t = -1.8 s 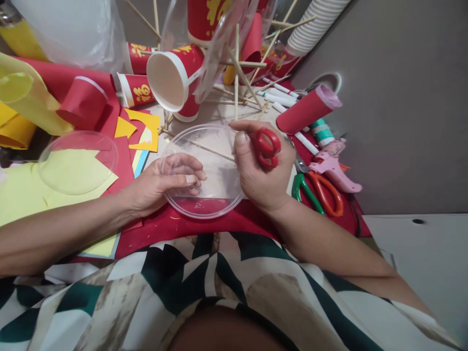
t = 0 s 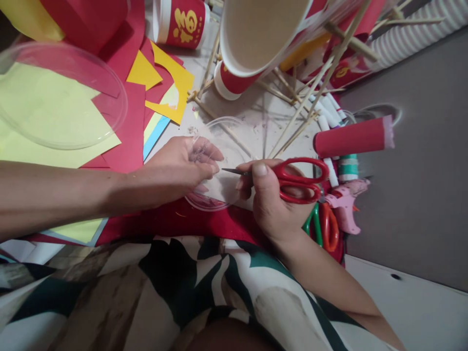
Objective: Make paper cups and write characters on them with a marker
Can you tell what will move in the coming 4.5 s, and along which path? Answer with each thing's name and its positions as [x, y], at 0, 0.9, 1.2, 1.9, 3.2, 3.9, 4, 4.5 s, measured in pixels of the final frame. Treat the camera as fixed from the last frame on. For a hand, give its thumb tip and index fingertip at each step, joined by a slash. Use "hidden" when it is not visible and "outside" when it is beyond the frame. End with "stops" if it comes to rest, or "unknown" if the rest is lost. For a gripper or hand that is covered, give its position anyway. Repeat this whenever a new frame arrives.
clear round plastic lid: [218, 164] [215, 166] [216, 167] [219, 168] [226, 165] [218, 180] stops
small red-handled scissors: [282, 178] [268, 185] [274, 176] [248, 191] hidden [259, 172] stops
left hand: [222, 169]/[221, 161] [218, 173]/[218, 164] [217, 172]/[219, 164] [217, 179]/[225, 172] [223, 174]/[230, 165] [215, 184]/[225, 177] [215, 186]/[224, 179] [218, 188]/[224, 174]
right hand: [254, 165]/[238, 172] [235, 175]/[227, 179] [244, 164]/[230, 174] [224, 183]/[219, 178] unknown

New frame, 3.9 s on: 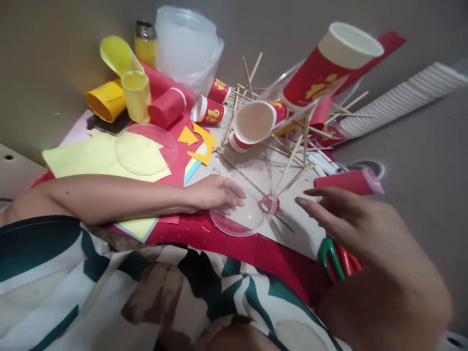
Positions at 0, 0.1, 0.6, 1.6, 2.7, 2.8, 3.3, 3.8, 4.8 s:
left hand: [238, 205]/[246, 199] [238, 206]/[245, 201] [241, 207]/[245, 197] [244, 210]/[244, 200] [251, 210]/[244, 200] [252, 210]/[244, 200] [251, 208]/[244, 200] [255, 209]/[245, 200] [240, 205]/[246, 199]
right hand: [297, 201]/[303, 200] [305, 202]/[306, 193] [350, 192]/[342, 190] unknown

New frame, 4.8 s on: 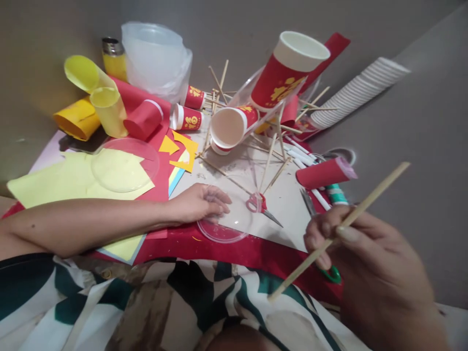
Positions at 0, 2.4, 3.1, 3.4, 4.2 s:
clear round plastic lid: [225, 210] [228, 201] stops
wooden stick: [339, 231] hidden hidden [313, 231] hidden
left hand: [225, 212]/[230, 205] [229, 205]/[233, 200] stops

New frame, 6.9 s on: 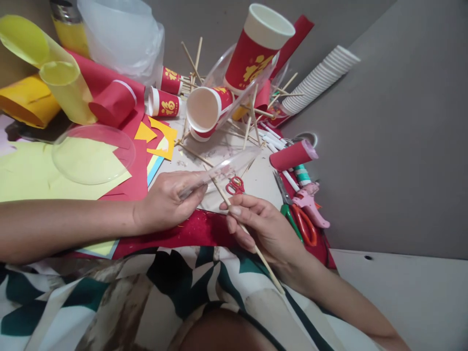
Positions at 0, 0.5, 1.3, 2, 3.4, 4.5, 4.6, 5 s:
clear round plastic lid: [218, 171] [229, 188] [238, 181] [242, 180] [228, 199] [207, 171] [209, 173] [207, 169]
wooden stick: [246, 232] [255, 231] [269, 227] [250, 208] [227, 208] [213, 191] [216, 193] [213, 190]
left hand: [205, 188]/[224, 181] [203, 202]/[231, 195] [199, 198]/[241, 183] [211, 214]/[246, 188] [204, 217]/[227, 192] [189, 190]/[207, 175] [189, 192]/[210, 177] [191, 189]/[206, 174]
right hand: [229, 206]/[224, 211] [232, 204]/[227, 210] [261, 224]/[247, 226] [264, 228]/[249, 231] [234, 216]/[222, 224] [221, 209]/[218, 217] [227, 208]/[219, 223] [220, 210]/[215, 197]

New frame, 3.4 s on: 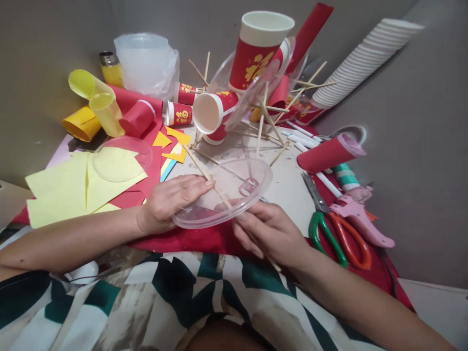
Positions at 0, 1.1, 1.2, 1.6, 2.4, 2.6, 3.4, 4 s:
clear round plastic lid: [222, 193] [206, 168] [208, 169] [207, 167] [194, 155] [176, 148] [175, 163] [157, 153]
wooden stick: [228, 205] [218, 189] [218, 191] [218, 189] [235, 220] [265, 217] [320, 195] hidden
left hand: [203, 211]/[218, 184] [191, 186]/[206, 171] [191, 188]/[208, 173] [193, 185]/[206, 170] [189, 170]/[194, 159] [177, 154]/[179, 146] [169, 155]/[166, 150] [139, 133]/[132, 115]
right hand: [233, 212]/[224, 221] [224, 207]/[223, 216] [228, 205]/[222, 221] [224, 209]/[220, 196] [226, 222]/[213, 194] [263, 219]/[241, 203] [306, 189]/[288, 186] [278, 168]/[278, 159]

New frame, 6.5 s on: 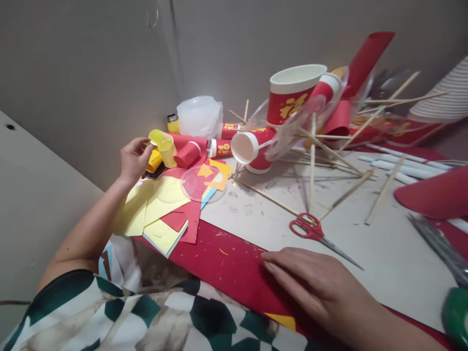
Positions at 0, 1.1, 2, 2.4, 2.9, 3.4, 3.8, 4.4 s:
yellow handmade paper cup: [167, 150] [250, 233] [269, 227] [280, 236] [278, 241] [272, 235] stops
left hand: [152, 145]/[152, 141] [235, 225]/[236, 232] [290, 214]/[285, 215] [293, 214]/[287, 222] [282, 212]/[278, 220] [278, 205]/[272, 215] [276, 201]/[268, 213] [278, 205]/[270, 216]
right hand: [272, 262]/[259, 262] [311, 238]/[297, 212] [302, 244]/[296, 257] [319, 226]/[309, 221] [298, 218]/[294, 225] [288, 211]/[284, 216] [292, 211]/[287, 217] [290, 212]/[286, 211]

